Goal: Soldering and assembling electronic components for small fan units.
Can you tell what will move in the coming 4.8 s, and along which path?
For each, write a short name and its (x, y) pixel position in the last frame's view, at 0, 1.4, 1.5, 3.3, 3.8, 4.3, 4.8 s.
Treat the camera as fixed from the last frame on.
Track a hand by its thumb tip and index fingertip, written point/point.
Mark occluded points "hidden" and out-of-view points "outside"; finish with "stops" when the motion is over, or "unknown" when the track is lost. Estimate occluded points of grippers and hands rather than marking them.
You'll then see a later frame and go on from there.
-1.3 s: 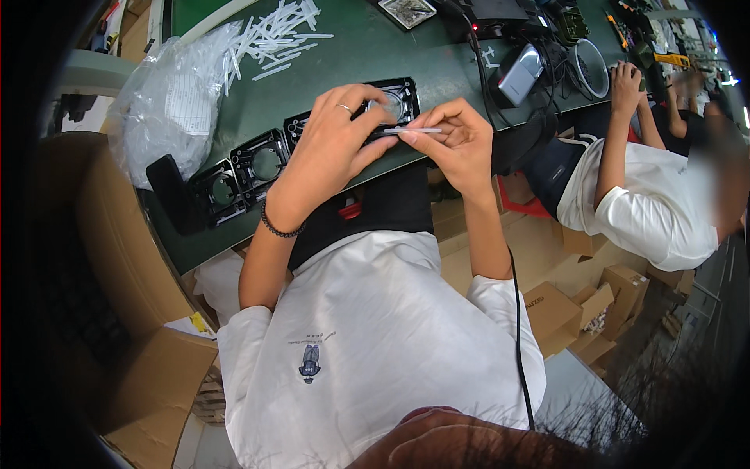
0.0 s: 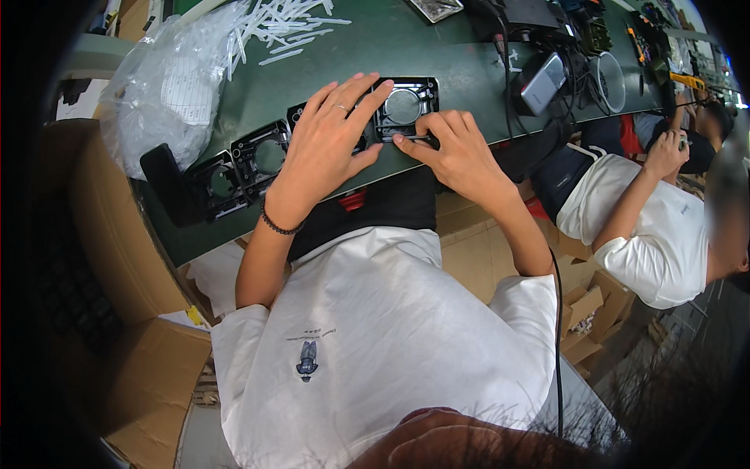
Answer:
soldering iron: hidden (466, 115) (460, 116) (442, 132) (474, 115) (476, 101) (423, 126)
black plastic housing: (405, 108) (379, 57) (378, 57) hidden (369, 45) hidden hidden
black plastic housing: (300, 118) (300, 118) (300, 118) (300, 118) (300, 118) (300, 118) (310, 88)
thin white plastic strip: (407, 137) (389, 83) (387, 83) hidden (376, 76) hidden hidden
left hand: (372, 144)/(390, 84) (359, 108)/(366, 39) (358, 107)/(366, 39) unknown
right hand: (423, 151)/(396, 141) (461, 109)/(477, 105) (458, 118)/(474, 114) (433, 141)/(450, 133) (476, 128)/(489, 125) (477, 111)/(489, 108) (424, 129)/(438, 123)

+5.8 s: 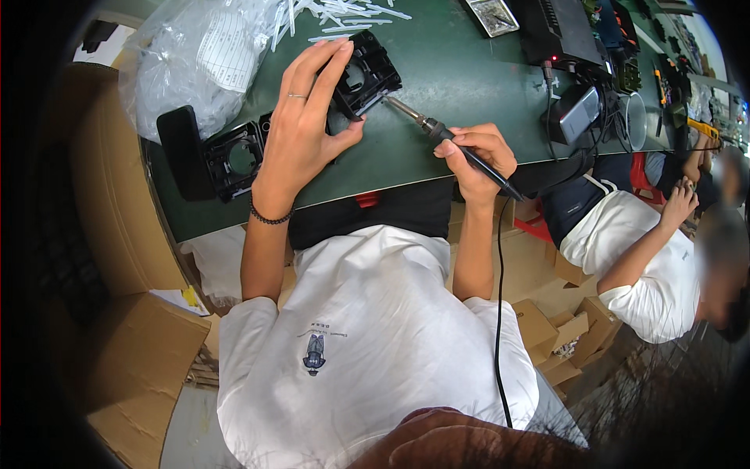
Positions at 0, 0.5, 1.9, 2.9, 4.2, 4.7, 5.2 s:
soldering iron: (448, 140) (448, 137) (484, 128) (430, 152) (409, 158) (406, 160) (464, 124)
black plastic housing: (363, 75) hidden (364, 58) hidden hidden hidden hidden
black plastic housing: (266, 129) (266, 129) (266, 129) (314, 111) hidden hidden outside
right hand: (441, 141)/(455, 138) (442, 140)/(455, 136) (477, 137)/(489, 132) (435, 155)/(449, 149) (406, 166)/(418, 153) (403, 169)/(414, 155) (470, 136)/(478, 131)

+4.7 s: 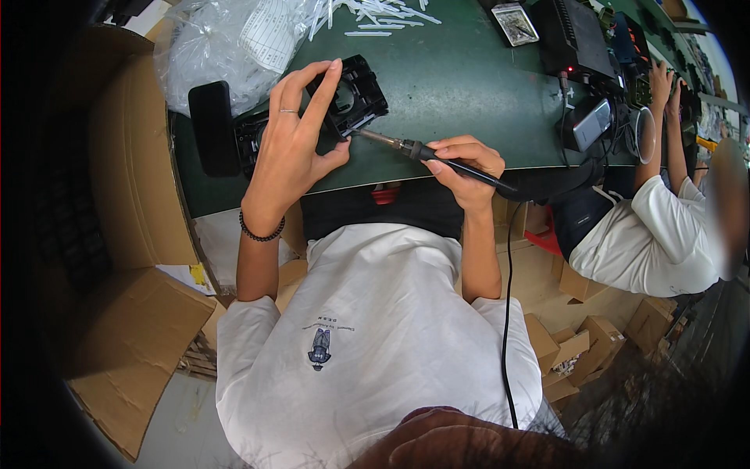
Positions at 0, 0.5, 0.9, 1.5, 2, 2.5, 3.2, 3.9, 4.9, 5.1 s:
soldering iron: (429, 155) (485, 125) (476, 123) (439, 148) (409, 156) (408, 158) (399, 164) (439, 140) (527, 13) hidden
black plastic housing: (250, 143) (250, 143) (250, 143) (313, 127) (308, 118) (310, 117) (310, 116) (309, 106) outside outside
right hand: (426, 163)/(437, 151) (490, 137)/(497, 133) (478, 132)/(485, 128) (450, 151)/(459, 145) (404, 159)/(414, 152) (403, 162)/(412, 154) (399, 173)/(406, 160) (444, 149)/(454, 142) (543, 9)/(525, 3) (556, 54)/(531, 40)

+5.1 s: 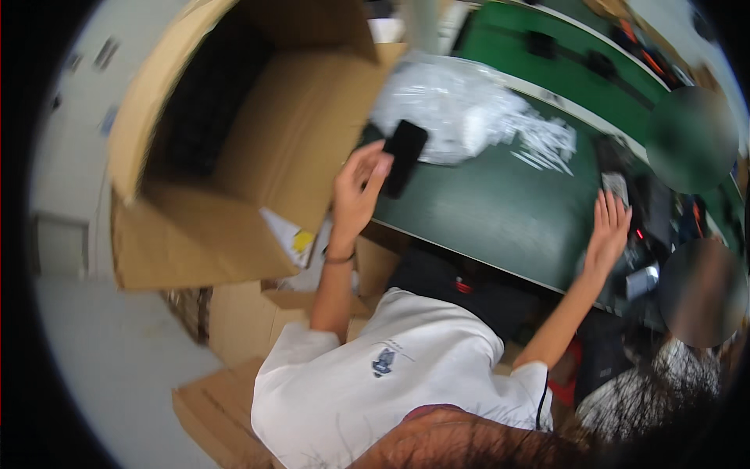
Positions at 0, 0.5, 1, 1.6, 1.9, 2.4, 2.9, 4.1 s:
black plastic housing: hidden hidden hidden (319, 50) (474, 196) (474, 200) (437, 199) (458, 209)
black plastic housing: hidden hidden hidden (330, 72) (489, 216) (493, 210) (500, 211) (500, 211)
black plastic housing: hidden hidden hidden (379, 53) (513, 213) (513, 220) (538, 228) (538, 228)
black plastic housing: hidden hidden hidden (369, 22) (529, 216) (531, 223) (563, 251) (582, 251)
left hand: (382, 165)/(381, 146) (216, 49)/(179, 59) (201, 4)/(181, 13) (341, 54)/(294, 54) (492, 224)/(458, 175) (468, 229)/(475, 195) (417, 210)/(405, 187) (438, 245)/(441, 181)
right hand: (629, 209)/(615, 195) (506, 225)/(537, 193) (502, 234)/(534, 206) (481, 219)/(551, 172) (503, 229)/(539, 170) (522, 244)/(527, 192) (543, 262)/(580, 243) (527, 206)/(526, 185)

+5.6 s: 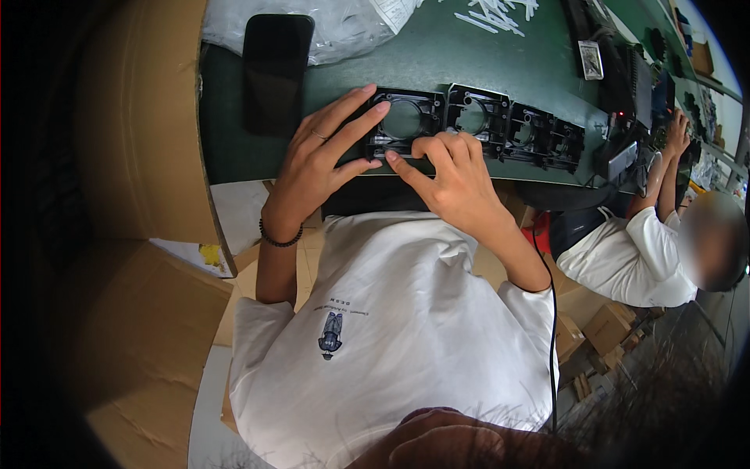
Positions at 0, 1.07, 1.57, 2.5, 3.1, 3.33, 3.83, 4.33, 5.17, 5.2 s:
black plastic housing: (476, 118) (476, 118) (476, 118) (476, 118) (476, 118) (476, 118) (458, 118) (439, 102) stops
thin white plastic strip: hidden (469, 28) (480, 142) (454, 147) (459, 145) (456, 142) hidden hidden hidden hidden
thin white plastic strip: hidden hidden hidden hidden hidden hidden (490, 12) (536, 123) (498, 147) (498, 148)
left hand: (368, 165)/(385, 107) (392, 163)/(385, 103) (453, 144)/(469, 134) (424, 147)/(465, 98) (422, 147)/(462, 98) (422, 144)/(464, 97) (401, 141)/(441, 85) (490, 155)/(532, 97) (477, 145)/(527, 104) (478, 145)/(528, 105)
right hand: (414, 177)/(395, 158) (475, 41)/(475, 26) (488, 148)/(498, 135) (469, 166)/(455, 146) (470, 174)/(461, 150) (474, 171)/(472, 149) (503, 24)/(509, 20) (540, 135)/(546, 117) (508, 170)/(498, 152) (507, 169)/(499, 152)

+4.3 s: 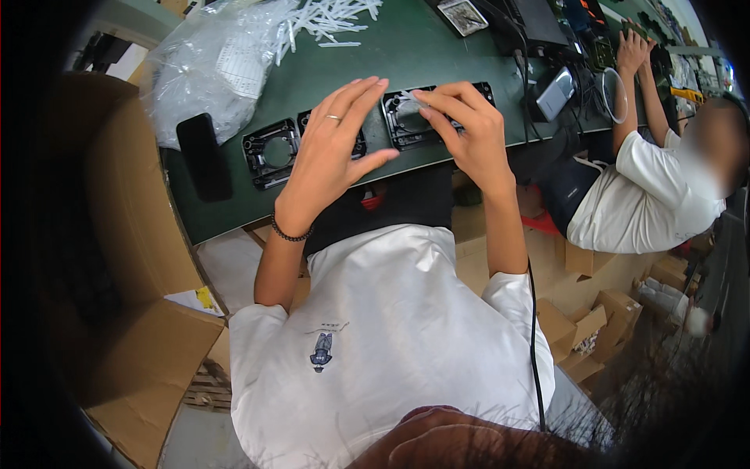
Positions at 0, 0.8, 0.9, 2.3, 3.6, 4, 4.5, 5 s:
thin white plastic strip: (411, 102) (411, 142) (411, 142) hidden hidden hidden hidden hidden
thin white plastic strip: hidden hidden hidden (399, 45) (470, 129) (441, 135) stops
left hand: (388, 152)/(384, 82) (387, 148)/(405, 90) (388, 149)/(406, 90) (393, 128)/(388, 68) (442, 139)/(462, 80) (414, 140)/(443, 82) stops
right hand: (426, 111)/(415, 91) (431, 159)/(411, 146) (430, 159)/(412, 146) (410, 61)/(406, 47) (490, 142)/(480, 127) (454, 150)/(439, 140) (449, 155)/(437, 143) (455, 160)/(454, 134)

